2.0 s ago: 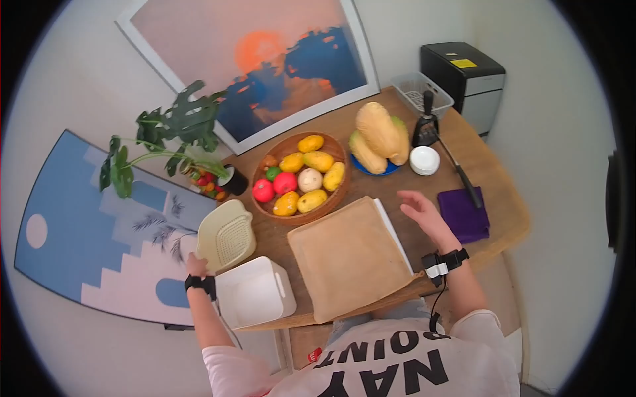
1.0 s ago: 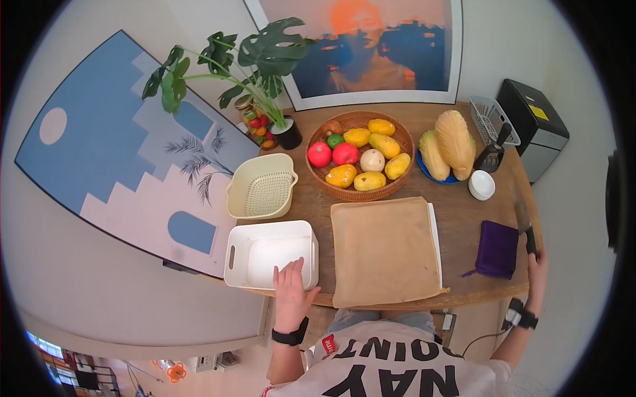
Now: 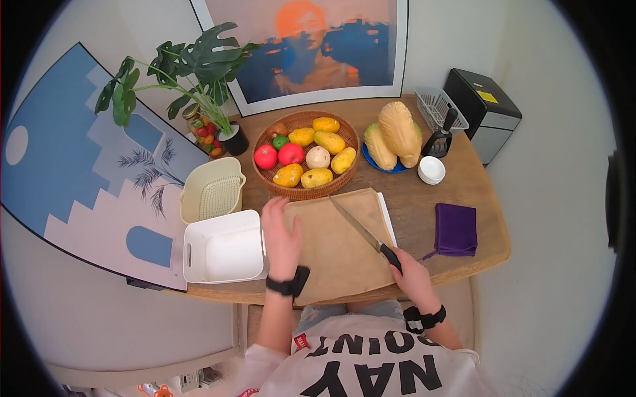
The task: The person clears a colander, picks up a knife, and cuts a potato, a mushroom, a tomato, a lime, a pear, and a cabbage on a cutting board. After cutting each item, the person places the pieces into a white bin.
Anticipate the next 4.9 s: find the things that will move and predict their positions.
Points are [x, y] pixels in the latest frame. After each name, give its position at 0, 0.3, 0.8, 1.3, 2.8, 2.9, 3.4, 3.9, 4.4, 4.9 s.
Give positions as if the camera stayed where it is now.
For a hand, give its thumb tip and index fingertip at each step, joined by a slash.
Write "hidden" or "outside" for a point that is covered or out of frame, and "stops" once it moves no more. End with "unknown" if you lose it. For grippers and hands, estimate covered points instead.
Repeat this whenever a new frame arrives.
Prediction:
black-handled kitchen knife: [366, 234] [368, 233] [370, 232] [369, 234] [378, 235] [371, 235] [367, 235] [361, 234] [357, 235] [347, 231]
yellow potato: [317, 178] [323, 176] [320, 179] [333, 247] [341, 233] stops
left hand: [297, 218]/[287, 201] [323, 180]/[314, 168] [328, 186]/[310, 177] [337, 253]/[326, 233] [342, 249]/[336, 222] [338, 254]/[336, 226] [351, 238]/[347, 235] [350, 235]/[345, 235] [348, 239]/[342, 235] [340, 242]/[338, 240]
right hand: [392, 267]/[394, 249] [393, 270]/[391, 247] [391, 270]/[391, 247] [387, 265]/[389, 246] [395, 271]/[395, 246] [389, 271]/[387, 246] [382, 266]/[381, 244] [382, 268]/[377, 250] [377, 269]/[373, 250] [373, 271]/[369, 252]

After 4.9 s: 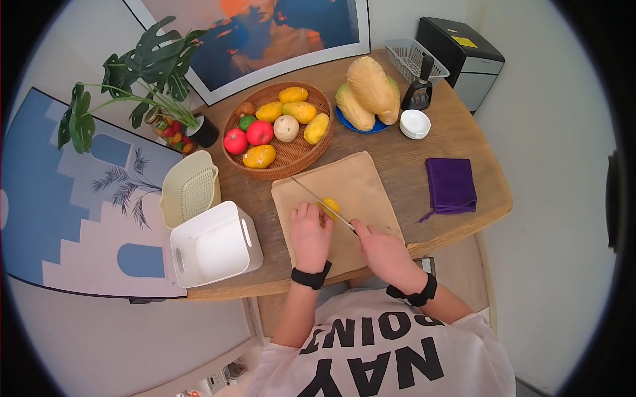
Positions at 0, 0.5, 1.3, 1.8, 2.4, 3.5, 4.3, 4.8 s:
black-handled kitchen knife: [327, 206] [318, 210] [319, 219] [319, 222] [316, 226] [338, 208] [334, 207] [332, 213]
left hand: [324, 218]/[321, 217] [324, 226]/[321, 220] [317, 230]/[316, 225] [314, 232]/[313, 227] [309, 232]/[307, 228] [331, 214]/[319, 203] [326, 211]/[320, 204] [324, 215]/[318, 209]
right hand: [365, 244]/[357, 224] [360, 246]/[349, 227] [352, 250]/[346, 233] [351, 251]/[346, 236] [351, 254]/[347, 241] [365, 241]/[364, 225] [360, 242]/[360, 231] [356, 246]/[357, 233]

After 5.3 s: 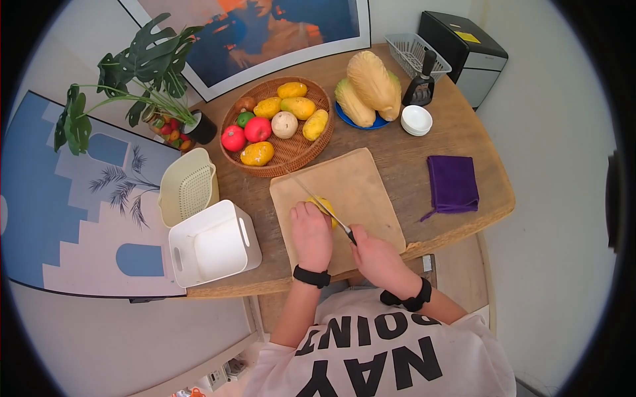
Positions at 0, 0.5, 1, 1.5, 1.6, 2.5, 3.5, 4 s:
black-handled kitchen knife: [327, 211] [328, 217] [330, 208] [349, 202] [349, 201] [360, 213] [349, 202] [346, 214]
yellow potato: [323, 209] [322, 211] [322, 211] [271, 203] [218, 217] [193, 239] stops
orange-yellow potato with white marks: [256, 154] [256, 154] [256, 154] [256, 154] [256, 154] [260, 150] [325, 212] [328, 213]
left hand: [323, 217]/[317, 211] [320, 221]/[314, 214] [323, 220]/[313, 212] [284, 213]/[274, 189] [232, 225]/[218, 204] [263, 164]/[257, 138] [332, 221]/[324, 207] [328, 221]/[325, 213]
right hand: [355, 246]/[356, 235] [356, 249]/[356, 237] [360, 247]/[361, 235] [373, 236]/[376, 228] [373, 235]/[377, 227] [377, 237]/[377, 232] [374, 236]/[376, 229] [372, 243]/[371, 228]

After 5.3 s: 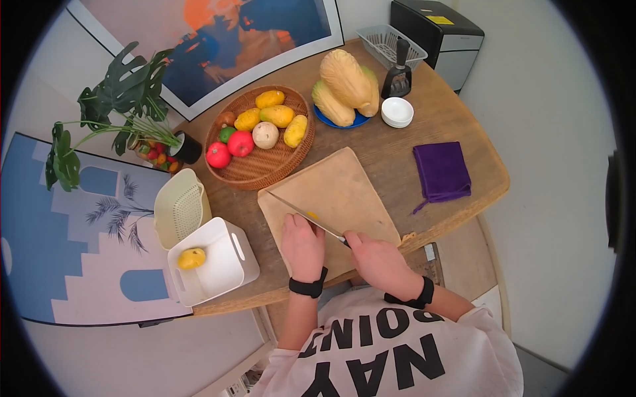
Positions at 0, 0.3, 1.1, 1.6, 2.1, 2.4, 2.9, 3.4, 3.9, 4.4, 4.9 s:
left hand: [314, 226]/[307, 225] [315, 228]/[306, 225] [314, 229]/[304, 225] [308, 229]/[301, 232] [307, 229]/[298, 227] [305, 228]/[297, 228] [305, 232]/[296, 229] [304, 233]/[294, 230] [308, 241]/[290, 229] [313, 227]/[296, 216] [309, 229]/[302, 229]
right hand: [359, 253]/[356, 243] [355, 253]/[354, 243] [352, 255]/[353, 247] [351, 256]/[350, 246] [347, 255]/[347, 247] [348, 249]/[351, 240] [347, 254]/[347, 250] [346, 255]/[348, 251] [346, 256]/[348, 251] [351, 249]/[355, 241] [341, 251]/[349, 245]

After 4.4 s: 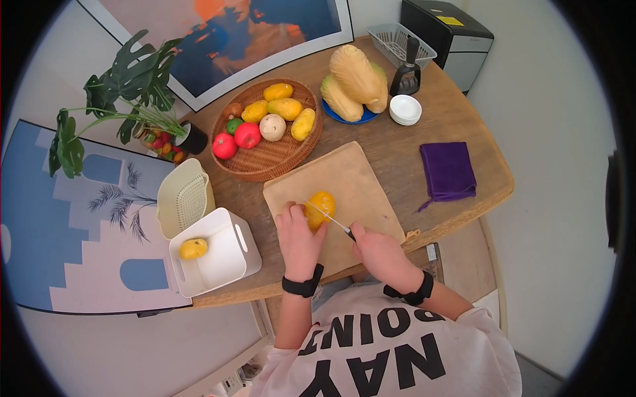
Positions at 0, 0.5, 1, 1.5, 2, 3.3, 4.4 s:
black-handled kitchen knife: [326, 215] [320, 220] [320, 220] [319, 221] [346, 192] [318, 197] [317, 199]
orange-yellow potato with white marks: [319, 210] [316, 208] [317, 208] [317, 208] [319, 213] [310, 199] [307, 204]
left hand: [318, 220]/[301, 208] [314, 222]/[307, 222] [312, 224]/[306, 222] [308, 225]/[302, 224] [313, 226]/[332, 206] [309, 206]/[302, 205] [304, 208]/[296, 207]
right hand: [356, 244]/[360, 236] [345, 245]/[354, 240] [346, 244]/[356, 240] [345, 246]/[355, 243] [369, 225]/[378, 221] [346, 232]/[354, 225] [344, 233]/[354, 230]

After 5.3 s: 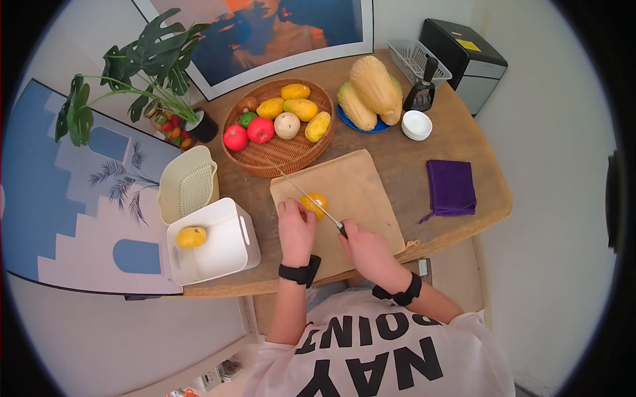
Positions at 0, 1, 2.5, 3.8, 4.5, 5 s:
black-handled kitchen knife: [316, 204] [315, 205] hidden [338, 193] [329, 193] [324, 197]
left hand: [307, 212]/[300, 211] [304, 215]/[297, 213] [303, 217]/[295, 217] [324, 215]/[313, 193] [318, 202]/[311, 200] [314, 207]/[309, 205]

